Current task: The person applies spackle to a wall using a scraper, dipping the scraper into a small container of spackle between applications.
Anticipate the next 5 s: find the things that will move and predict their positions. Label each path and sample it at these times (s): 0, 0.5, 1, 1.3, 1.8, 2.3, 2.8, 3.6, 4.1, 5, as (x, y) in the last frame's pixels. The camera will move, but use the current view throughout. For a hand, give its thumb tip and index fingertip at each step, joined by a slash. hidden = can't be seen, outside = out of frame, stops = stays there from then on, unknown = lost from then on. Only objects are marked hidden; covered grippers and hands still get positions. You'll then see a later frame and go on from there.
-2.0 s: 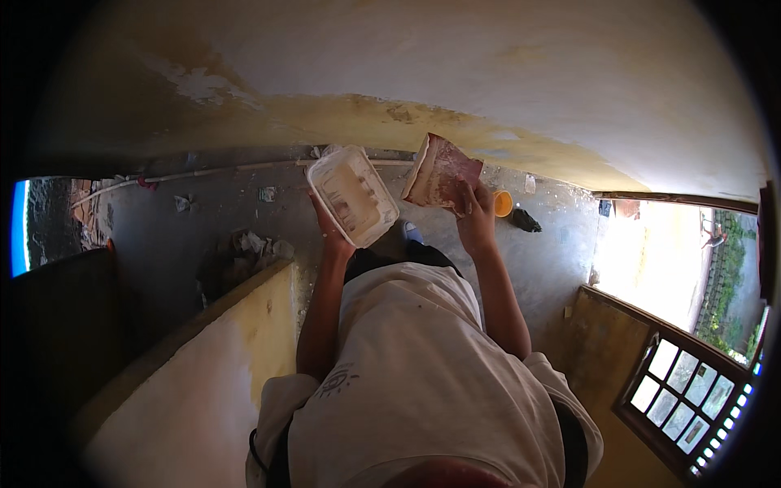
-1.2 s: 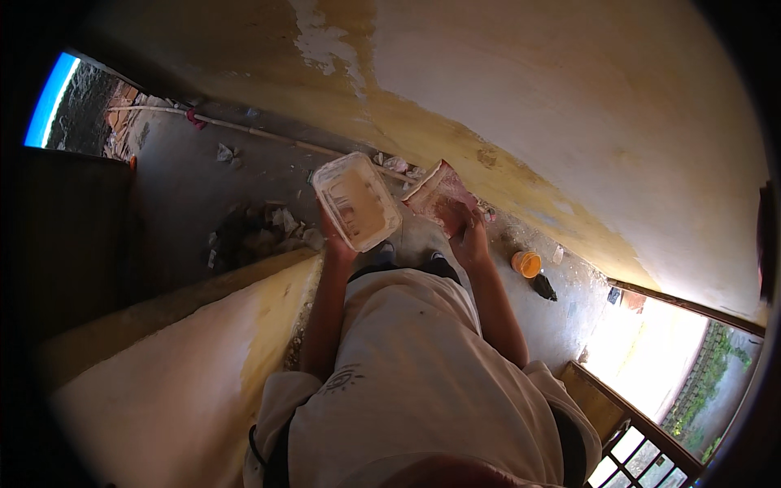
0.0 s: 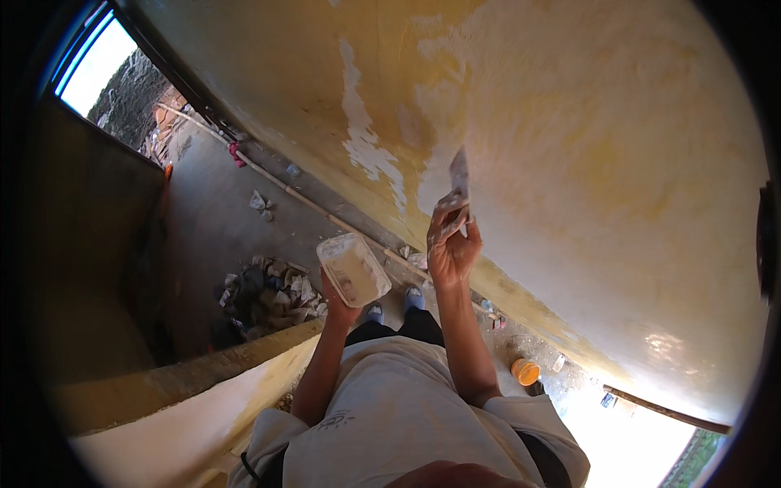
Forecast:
white plastic spackle container: (354, 270) (349, 262) (351, 262) (352, 257) (367, 248) (376, 249) (415, 252) (480, 308) (509, 323) (517, 345)
flat reddish scraper: (459, 183) (499, 153) (484, 121) (421, 167) (479, 197) (527, 169) (465, 242) (500, 315) (537, 334) (529, 354)
left hand: (329, 272)/(344, 255) (321, 255)/(342, 245) (323, 254)/(346, 245) (326, 251)/(347, 242) (342, 239)/(363, 233) (352, 238)/(373, 233) (390, 230)/(420, 234) (465, 284)/(492, 290) (493, 304)/(517, 305) (499, 331)/(523, 332)
right hand: (469, 205)/(462, 194) (506, 184)/(506, 173) (505, 146)/(505, 138) (441, 172)/(431, 166) (491, 197)/(484, 187) (530, 197)/(524, 181) (464, 261)/(466, 252) (510, 321)/(517, 317) (541, 339)/(546, 336) (529, 366)/(536, 352)

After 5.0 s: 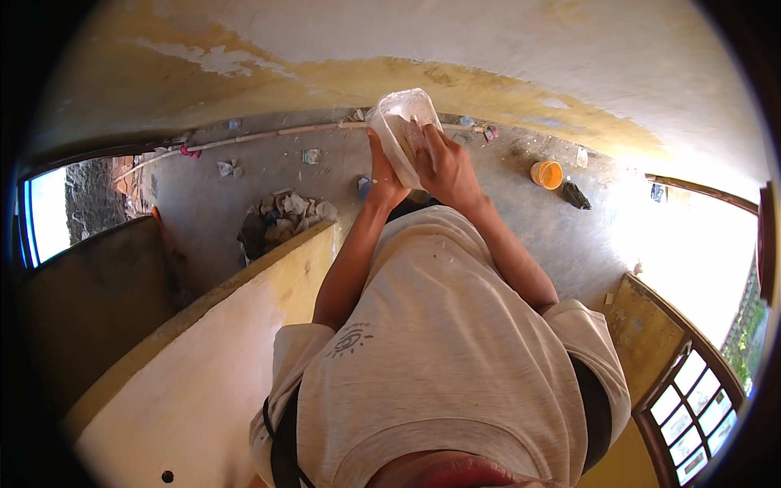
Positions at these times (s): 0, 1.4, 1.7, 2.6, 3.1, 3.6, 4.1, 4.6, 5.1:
white plastic spackle container: (406, 134) (412, 154) (410, 159) (355, 83) (302, 101) (284, 113) (279, 110) (291, 109) (313, 117)
flat reddish scraper: (414, 137) (416, 159) (422, 159) outside hidden hidden hidden hidden hidden
left hand: (363, 131)/(411, 117) (370, 140)/(416, 128) (362, 141)/(420, 133) (316, 79)/(355, 59) (264, 100)/(294, 77) (255, 110)/(281, 90) (253, 107)/(279, 88) (263, 105)/(289, 86) (280, 114)/(309, 97)
right hand: (425, 150)/(423, 130) (424, 161)/(430, 147) (430, 161)/(435, 161) outside unknown

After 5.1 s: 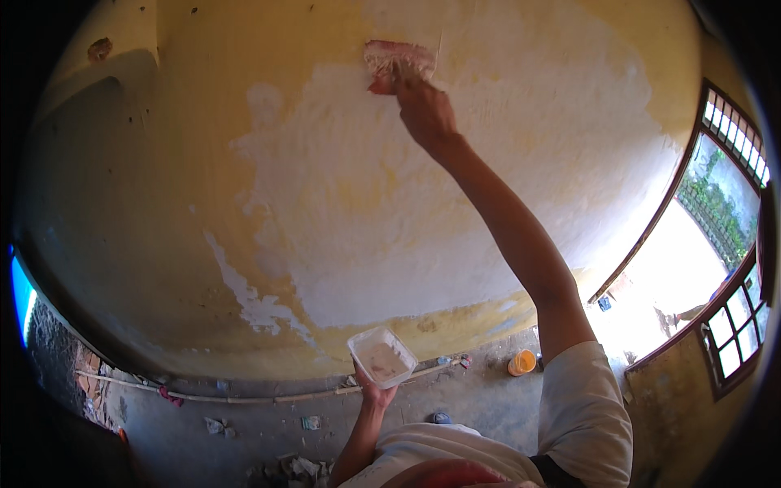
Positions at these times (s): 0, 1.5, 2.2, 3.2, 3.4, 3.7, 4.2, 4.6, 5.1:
white plastic spackle container: (382, 356) (404, 354) (387, 375) (384, 380) (380, 380) (382, 375) (372, 364) (361, 362) (348, 364)
flat reddish scraper: (397, 63) (438, 157) (389, 178) (394, 187) (425, 1) (412, 79) (396, 188) (382, 162) (365, 130)
left hand: (354, 355)/(374, 342) (376, 351)/(397, 339) (359, 369)/(380, 357) (357, 370)/(379, 360) (352, 373)/(373, 362) (353, 368)/(374, 357) (343, 358)/(366, 347) (333, 358)/(354, 345) (320, 362)/(339, 349)
right hand: (404, 101)/(391, 79) (463, 172)/(445, 153) (415, 193)/(398, 169) (434, 194)/(405, 175) (461, 26)/(440, 5) outside (422, 202)/(402, 178) outside (392, 154)/(367, 131)

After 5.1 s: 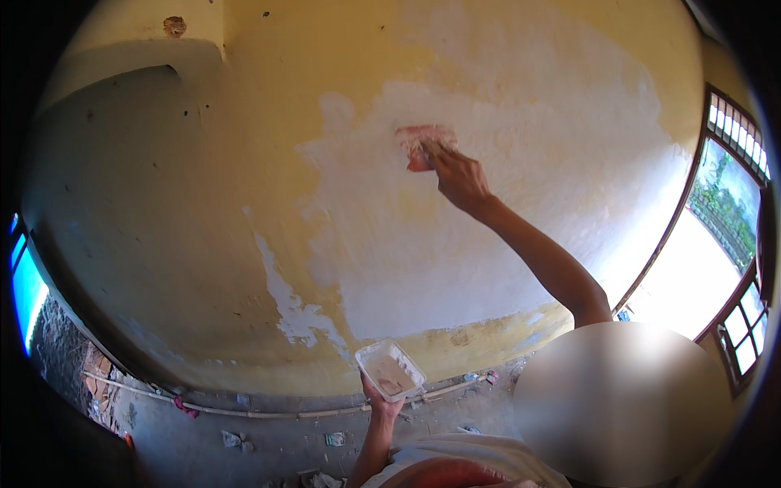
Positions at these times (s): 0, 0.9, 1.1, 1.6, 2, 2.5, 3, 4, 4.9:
white plastic spackle container: (390, 370) (388, 376) (390, 370) (388, 369) (392, 369) (400, 369) (404, 368) (405, 361) (401, 367)
flat reddish scraper: (423, 144) (420, 87) (421, 113) (421, 162) outside (420, 179) hidden hidden (492, 5)
left hand: (362, 368)/(382, 355) (360, 372)/(380, 359) (361, 369)/(382, 355) (359, 367)/(379, 352) (362, 368)/(382, 353) (373, 366)/(394, 353) (376, 364)/(396, 351) (378, 357)/(398, 343) (374, 362)/(395, 349)
right hand: (446, 167)/(426, 145) (458, 104)/(427, 88) outside (441, 177)/(421, 158) outside (441, 197)/(421, 177) outside outside (512, 26)/(487, 10)

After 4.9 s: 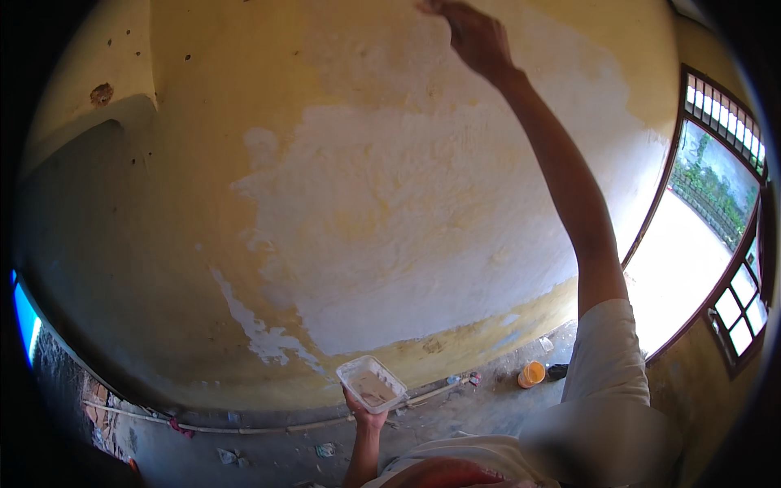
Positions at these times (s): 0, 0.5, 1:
white plastic spackle container: (371, 384) (404, 376) (421, 383)
flat reddish scraper: (428, 6) (425, 138) outside
left hand: (344, 381)/(363, 367) (378, 379)/(394, 361) (398, 383)/(412, 365)
right hand: (453, 26)/(422, 13) (447, 158)/(428, 138) (483, 10)/outside

